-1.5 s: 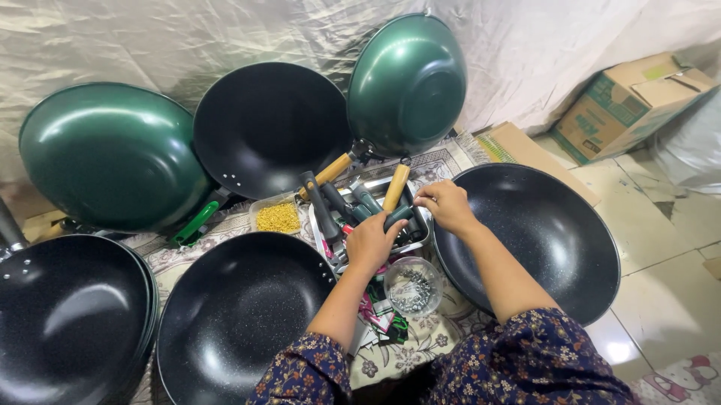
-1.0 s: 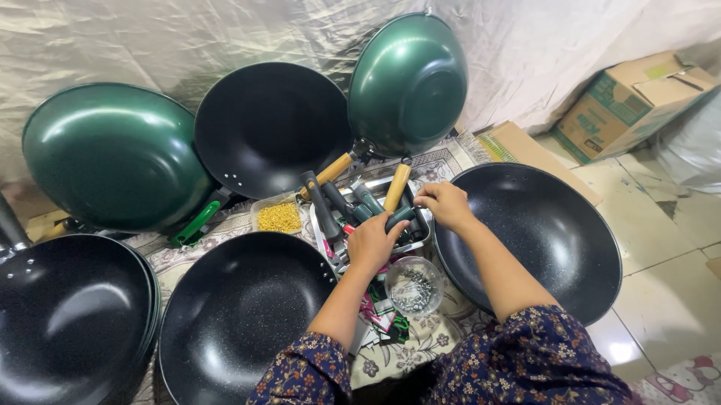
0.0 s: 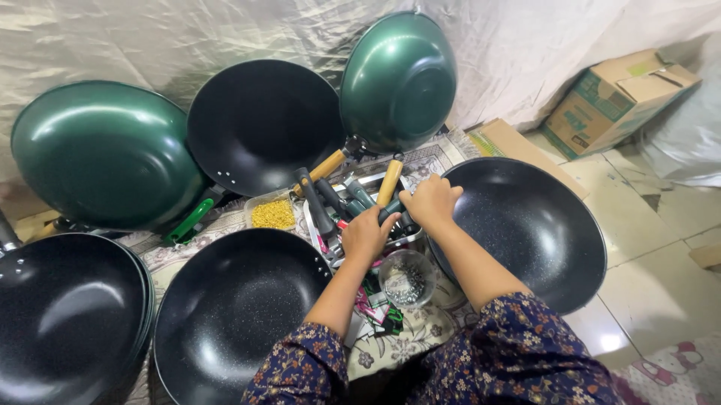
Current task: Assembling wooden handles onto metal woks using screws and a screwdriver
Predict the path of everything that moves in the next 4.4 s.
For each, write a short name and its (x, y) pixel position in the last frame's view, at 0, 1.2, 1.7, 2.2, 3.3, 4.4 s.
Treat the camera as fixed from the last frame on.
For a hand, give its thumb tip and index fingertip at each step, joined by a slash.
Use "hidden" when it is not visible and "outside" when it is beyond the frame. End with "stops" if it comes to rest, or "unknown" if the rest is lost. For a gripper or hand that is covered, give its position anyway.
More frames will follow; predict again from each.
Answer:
left hand: (398, 215)/(383, 213) (401, 215)/(390, 216) (395, 209)/(386, 213) (411, 221)/(394, 211) (401, 221)/(392, 209) (374, 239)/(368, 223)
right hand: (406, 193)/(420, 197) (418, 202)/(416, 199) (414, 190)/(412, 191) (414, 193)/(410, 192) (408, 191)/(410, 199) (413, 201)/(412, 197)

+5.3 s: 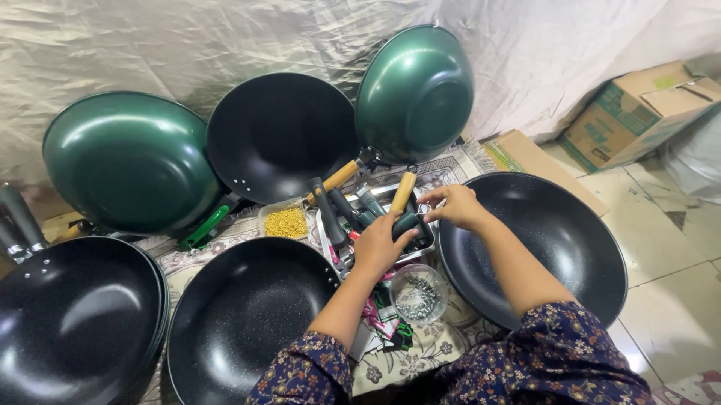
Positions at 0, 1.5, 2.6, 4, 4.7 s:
right hand: (424, 221)/(420, 201) (420, 217)/(420, 204) (421, 211)/(419, 209) (420, 204)/(417, 204) (425, 223)/(420, 208)

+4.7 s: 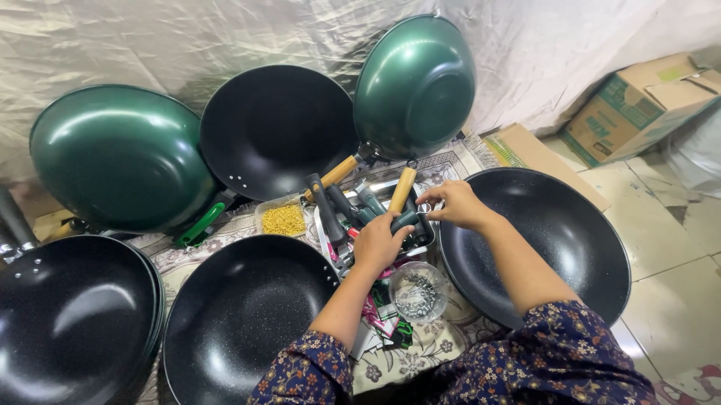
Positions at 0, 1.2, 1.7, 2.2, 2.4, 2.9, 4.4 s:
right hand: (426, 219)/(420, 204) (432, 210)/(417, 200) (425, 210)/(419, 205) (416, 205)/(421, 209) (416, 203)/(419, 206) (427, 220)/(421, 203) (432, 214)/(414, 202)

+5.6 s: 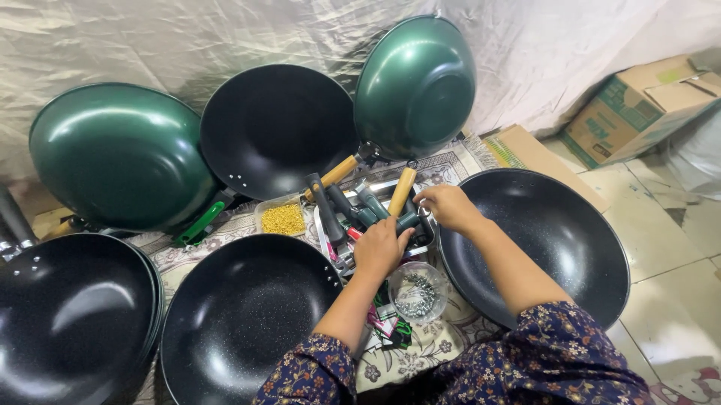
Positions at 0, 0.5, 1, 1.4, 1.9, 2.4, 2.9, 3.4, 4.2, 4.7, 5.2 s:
right hand: (420, 201)/(416, 200) (426, 219)/(419, 208) (424, 215)/(420, 211) (421, 206)/(420, 204) (421, 215)/(419, 205) (418, 207)/(416, 202) (422, 224)/(420, 205) (427, 218)/(421, 207) (424, 212)/(420, 210) (421, 204)/(416, 204) (430, 214)/(417, 204)

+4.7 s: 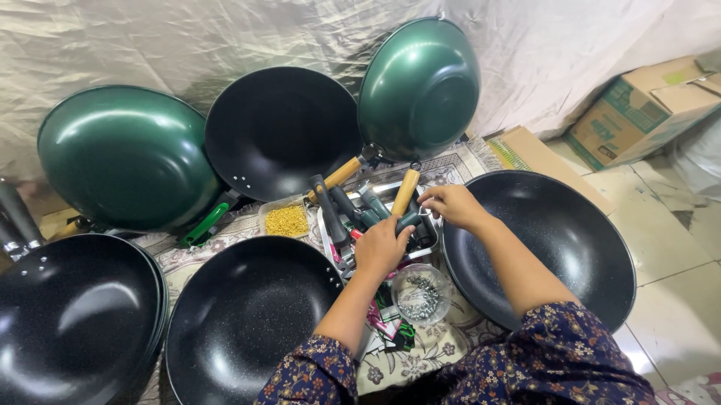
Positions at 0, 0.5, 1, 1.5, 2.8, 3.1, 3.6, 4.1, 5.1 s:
right hand: (424, 205)/(418, 204) (432, 215)/(420, 204) (429, 204)/(425, 200) (428, 221)/(425, 205) (424, 204)/(421, 202) (433, 218)/(420, 206) (423, 212)/(420, 209) stops

